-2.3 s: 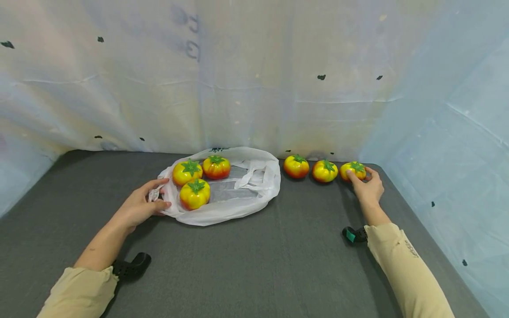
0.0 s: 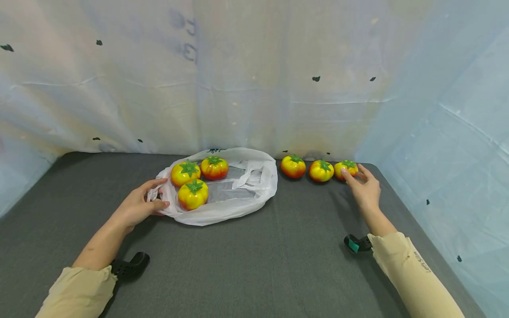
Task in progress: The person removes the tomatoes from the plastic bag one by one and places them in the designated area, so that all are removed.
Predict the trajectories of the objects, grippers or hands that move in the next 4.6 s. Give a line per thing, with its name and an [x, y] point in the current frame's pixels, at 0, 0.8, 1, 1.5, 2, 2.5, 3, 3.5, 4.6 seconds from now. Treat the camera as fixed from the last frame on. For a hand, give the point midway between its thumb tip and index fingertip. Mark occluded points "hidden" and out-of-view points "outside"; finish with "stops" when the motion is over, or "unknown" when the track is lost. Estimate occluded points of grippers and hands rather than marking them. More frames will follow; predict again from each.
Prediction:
right hand: [351, 166] [324, 167] [320, 166] [307, 166] [296, 164] [286, 164] [276, 164] [269, 164] [244, 161]

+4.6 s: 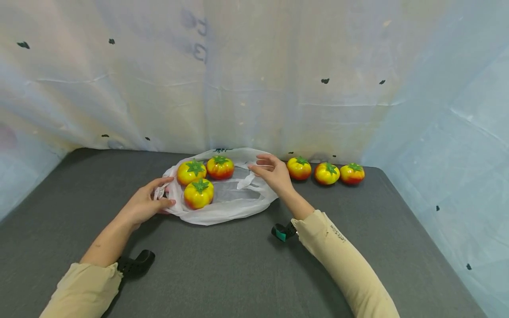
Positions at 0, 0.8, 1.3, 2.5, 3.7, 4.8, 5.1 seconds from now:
yellow-red tomato: [220, 167] [220, 167] [220, 167] [220, 168] [233, 174] [252, 170] [257, 170]
right hand: [250, 162] [231, 162] [226, 160] [221, 166] [234, 172] [255, 169] [260, 169]

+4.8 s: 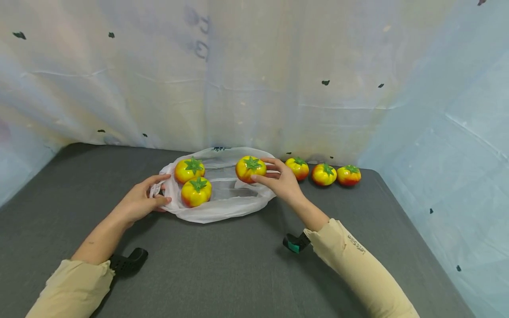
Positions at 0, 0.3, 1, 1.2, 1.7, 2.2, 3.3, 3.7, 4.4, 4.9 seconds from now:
yellow-red tomato: [251, 170] [256, 170] [280, 167] [285, 167] [296, 171] [297, 179] [297, 189] stops
right hand: [253, 169] [259, 169] [283, 166] [287, 167] [298, 171] [300, 178] [300, 188] [301, 188] [305, 183] [305, 175]

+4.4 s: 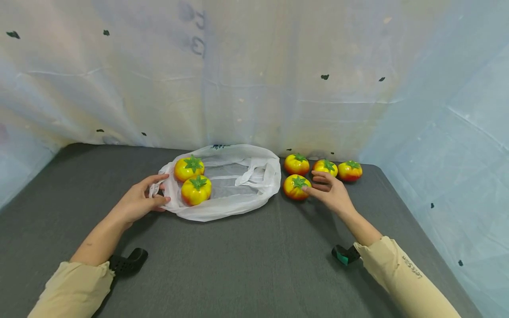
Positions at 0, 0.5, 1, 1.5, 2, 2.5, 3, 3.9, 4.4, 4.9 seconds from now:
right hand: [306, 180] [305, 172] [299, 168] [287, 168] [275, 167] [263, 169] [248, 173] [221, 178] [208, 182] [201, 186]

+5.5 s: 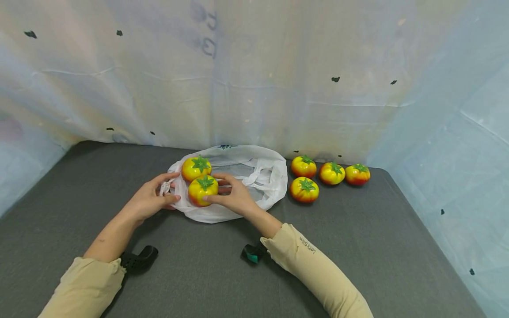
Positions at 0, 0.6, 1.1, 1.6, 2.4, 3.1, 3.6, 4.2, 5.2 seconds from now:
yellow-red tomato: [203, 191] [202, 191] [209, 185] [219, 183] [241, 181] [253, 180] [263, 179] [276, 178] [298, 177]
right hand: [204, 187] [204, 187] [210, 182] [220, 181] [243, 179] [256, 179] [266, 177] [279, 177] [301, 175]

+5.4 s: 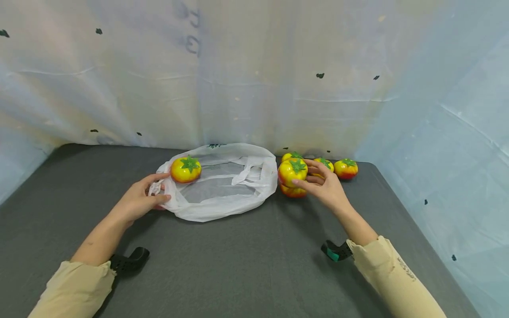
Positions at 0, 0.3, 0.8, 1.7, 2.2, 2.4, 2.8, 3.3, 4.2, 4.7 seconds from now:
yellow-red tomato: [293, 172] [299, 170] [310, 171] [323, 173] [325, 181] [325, 185] stops
right hand: [295, 170] [302, 169] [314, 169] [328, 173] [330, 179] [329, 183] [328, 185] [328, 186] [336, 184] [341, 177]

